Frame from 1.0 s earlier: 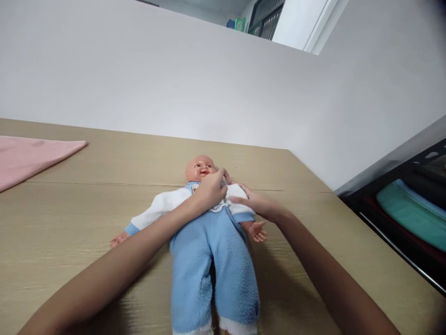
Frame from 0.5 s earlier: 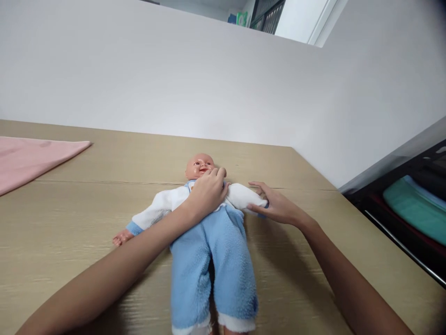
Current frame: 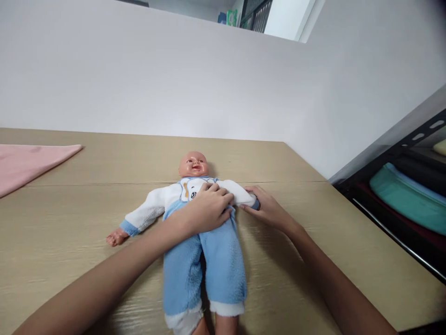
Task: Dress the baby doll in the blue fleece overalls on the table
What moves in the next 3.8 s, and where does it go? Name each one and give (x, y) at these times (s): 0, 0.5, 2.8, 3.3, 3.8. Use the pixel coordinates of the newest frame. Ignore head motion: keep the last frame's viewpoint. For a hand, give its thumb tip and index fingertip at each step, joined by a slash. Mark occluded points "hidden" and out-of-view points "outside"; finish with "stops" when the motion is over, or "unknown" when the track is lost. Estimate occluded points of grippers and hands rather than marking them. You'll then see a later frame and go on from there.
baby doll in blue fleece overalls: (199, 221) (200, 219) (140, 214) (137, 214) (140, 208)
left hand: (232, 210)/(228, 207) (231, 193)/(226, 185) unknown
right hand: (242, 204)/(242, 192) (241, 201)/(246, 189) (174, 206)/(178, 210) (170, 209)/(176, 198) (176, 191)/(176, 199)

